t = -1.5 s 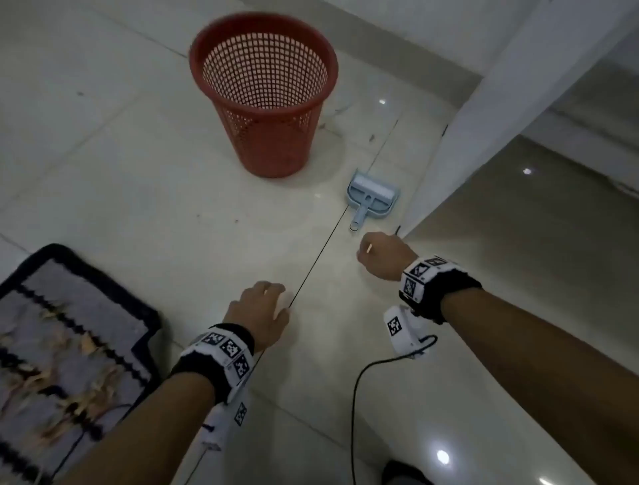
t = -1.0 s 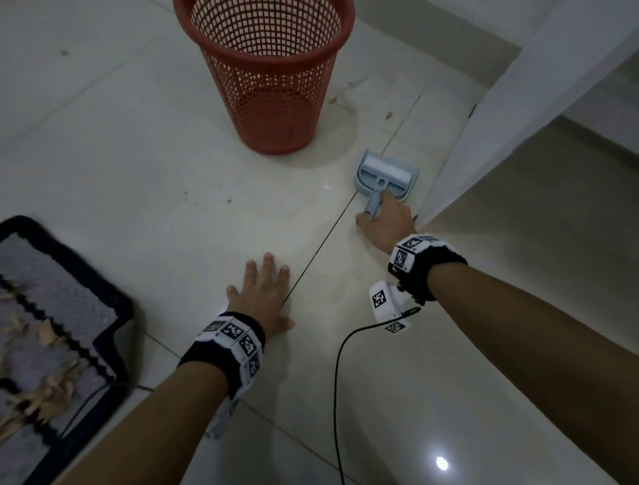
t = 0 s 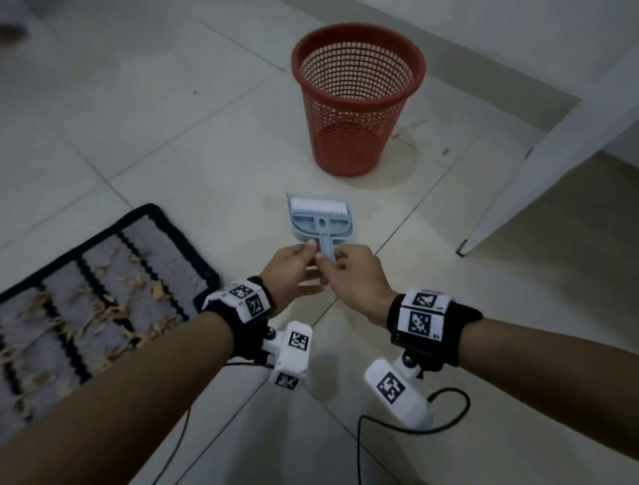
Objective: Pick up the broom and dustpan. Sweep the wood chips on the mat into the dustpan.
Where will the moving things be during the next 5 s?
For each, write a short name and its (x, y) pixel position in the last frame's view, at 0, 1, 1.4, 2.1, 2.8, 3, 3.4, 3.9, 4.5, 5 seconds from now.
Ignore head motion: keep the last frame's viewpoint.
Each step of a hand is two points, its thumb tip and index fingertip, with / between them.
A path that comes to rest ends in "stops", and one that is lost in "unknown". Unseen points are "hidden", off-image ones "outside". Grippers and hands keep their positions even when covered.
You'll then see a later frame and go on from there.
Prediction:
small light blue hand brush: (321, 219) (123, 227) outside outside (100, 256) (110, 282) (102, 296) (82, 341) (64, 336) (69, 363)
small light blue dustpan: (321, 220) (121, 226) outside outside (51, 426) (92, 420) (117, 469) (129, 445) (126, 443) (123, 441)
pile of tan wood chips: (110, 315) (110, 315) (110, 315) (110, 315) (110, 315) (110, 315) (110, 315) (117, 365) (125, 368) (136, 361)
left hand: (317, 240)/(332, 252) (147, 259)/(154, 240) outside (37, 353)/(42, 343) (65, 445)/(79, 443) (112, 436)/(122, 430) outside (154, 462)/(167, 460) (152, 458)/(171, 454) (154, 451)/(167, 450)
right hand: (319, 251)/(322, 267) (171, 261)/(175, 247) outside (30, 272)/(51, 282) (122, 250)/(121, 249) (142, 276)/(138, 273) (129, 282)/(111, 275) (117, 324)/(117, 325) (95, 320)/(90, 323) (108, 330)/(92, 341)

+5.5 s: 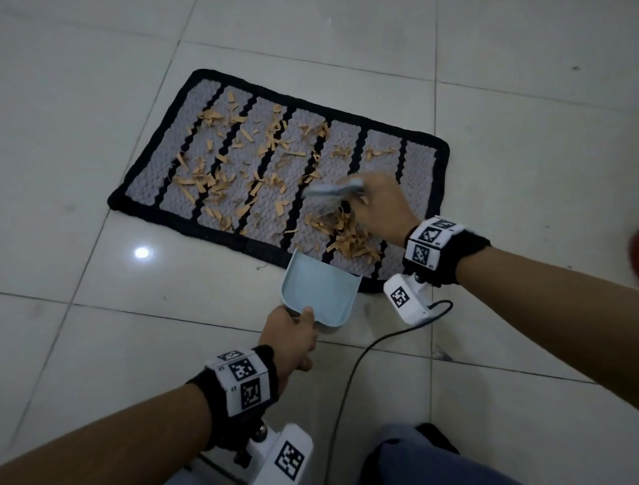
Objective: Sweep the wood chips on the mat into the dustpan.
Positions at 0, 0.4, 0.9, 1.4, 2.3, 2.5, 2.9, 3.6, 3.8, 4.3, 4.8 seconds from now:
small light blue hand brush: (332, 191) (309, 228) (330, 223) (386, 182) (358, 218) (353, 193) (365, 247) (383, 217) (357, 227) (402, 190) (335, 240)
pile of tan wood chips: (345, 236) (347, 244) (353, 243) (360, 236) (342, 273) (347, 270) (345, 275) (342, 275) (339, 277) (332, 283) (328, 285)
left hand: (307, 304)/(315, 315) (302, 314)/(309, 328) (315, 310)/(323, 322) (341, 315)/(293, 274) (344, 316)/(298, 266) (345, 316)/(297, 266) (345, 316)/(296, 267) (339, 320)/(291, 266) (342, 319)/(294, 266) stops
right hand: (350, 196)/(338, 193) (327, 220)/(310, 223) (347, 215)/(332, 217) (393, 192)/(390, 189) (374, 227)/(359, 217) (368, 203)/(355, 191) (388, 251)/(370, 241) (377, 231)/(383, 226) (358, 246)/(363, 240) (410, 204)/(405, 190) (338, 257)/(339, 250)

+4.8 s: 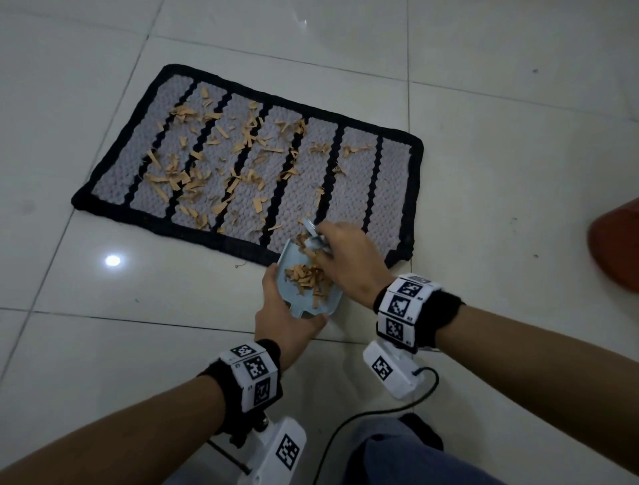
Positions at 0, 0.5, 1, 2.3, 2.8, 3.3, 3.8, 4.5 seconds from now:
small light blue hand brush: (316, 235) (362, 125) (318, 218) (338, 149) (346, 164) (332, 189) (316, 260) (361, 222)
right hand: (319, 252)/(319, 244) (378, 136)/(365, 135) (337, 227)/(320, 219) (349, 159)/(338, 154) (358, 173)/(344, 166) (345, 204)/(335, 188) (323, 266)/(309, 260) (361, 232)/(366, 228)

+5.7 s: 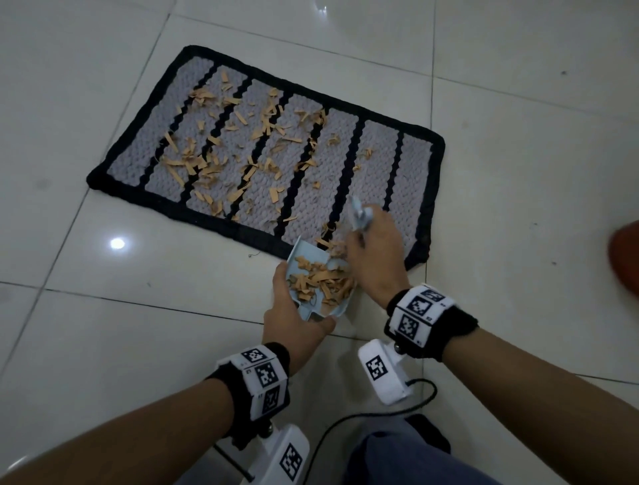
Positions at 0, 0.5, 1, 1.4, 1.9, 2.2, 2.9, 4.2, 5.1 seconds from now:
small light blue hand brush: (358, 214) (328, 236) (346, 252) (335, 258) (353, 226) (324, 258) (319, 261) (352, 120) (376, 125)
small light blue dustpan: (319, 280) (317, 280) (317, 280) (315, 285) (316, 284) (312, 285) (309, 283) (301, 271) (293, 274)
pile of tan wood chips: (321, 282) (317, 283) (318, 282) (315, 288) (315, 286) (310, 286) (307, 284) (302, 272) (292, 273)
left hand: (336, 314)/(288, 261) (337, 314)/(288, 261) (334, 316)/(288, 262) (333, 323)/(282, 269) (329, 321)/(281, 268) (332, 319)/(283, 266) (331, 319)/(281, 266) (319, 305)/(267, 255) (309, 308)/(256, 256)
right hand: (355, 228)/(356, 220) (338, 255)/(332, 237) (353, 260)/(344, 245) (345, 273)/(334, 254) (363, 234)/(356, 222) (334, 268)/(321, 254) (328, 270)/(317, 255) (354, 133)/(349, 121) (375, 131)/(373, 120)

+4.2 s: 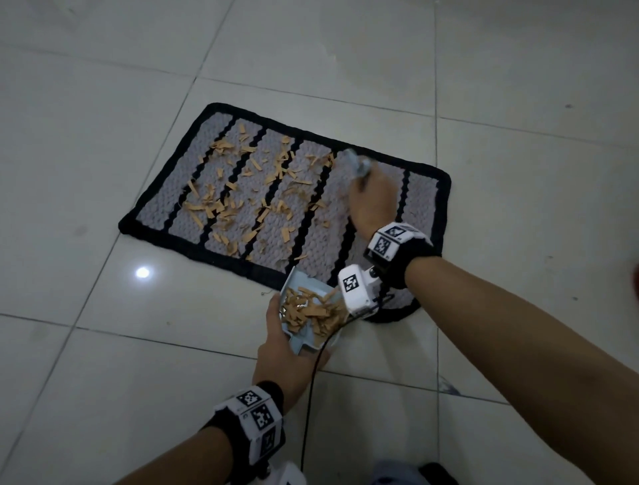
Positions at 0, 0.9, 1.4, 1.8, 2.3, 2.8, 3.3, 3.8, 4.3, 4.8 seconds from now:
small light blue hand brush: (357, 165) (381, 167) (321, 177) (312, 200) (326, 201) (280, 210) (273, 206) (247, 221) (312, 130) (278, 219)
small light blue dustpan: (312, 310) (303, 313) (299, 311) (301, 311) (294, 308) (278, 312) (249, 288) (210, 294) (244, 273) (251, 280)
pile of tan wood chips: (313, 311) (302, 312) (298, 312) (300, 311) (293, 310) (276, 312) (249, 290) (209, 295) (244, 274) (250, 280)
left hand: (329, 345)/(279, 294) (319, 348)/(268, 295) (322, 342)/(268, 294) (323, 342)/(268, 293) (311, 349)/(260, 295) (299, 346)/(240, 301) (264, 328)/(213, 269) (220, 338)/(175, 276) (257, 306)/(217, 258) (266, 314)/(222, 265)
right hand: (360, 177)/(354, 166) (381, 173)/(379, 163) (323, 186)/(321, 173) (322, 208)/(315, 195) (333, 194)/(329, 191) (286, 205)/(279, 201) (274, 203)/(272, 199) (244, 215)/(253, 215) (317, 135)/(316, 136) (290, 226)/(280, 216)

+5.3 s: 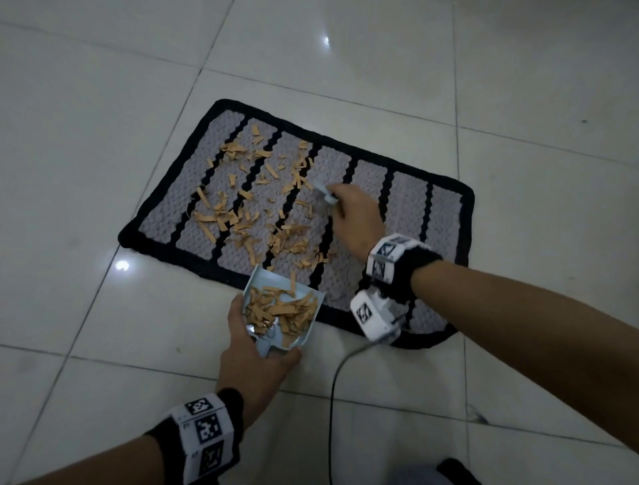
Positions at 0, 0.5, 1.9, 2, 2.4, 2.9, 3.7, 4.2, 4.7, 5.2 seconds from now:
small light blue hand brush: (326, 194) (351, 179) (305, 218) (344, 199) (355, 198) (373, 192) (367, 179) (299, 208) (315, 123) (300, 207)
left hand: (298, 350)/(246, 292) (295, 348)/(244, 292) (300, 343)/(247, 291) (299, 344)/(246, 290) (298, 345)/(246, 291) (296, 346)/(247, 292) (296, 345)/(245, 291) (294, 343)/(242, 290) (289, 344)/(236, 293) (288, 348)/(233, 295)
right hand: (334, 204)/(326, 198) (357, 192)/(350, 182) (309, 227)/(305, 217) (344, 206)/(342, 198) (362, 206)/(356, 194) (378, 190)/(374, 188) (367, 183)/(375, 166) (312, 223)/(300, 210) (329, 131)/(315, 127) (315, 213)/(304, 210)

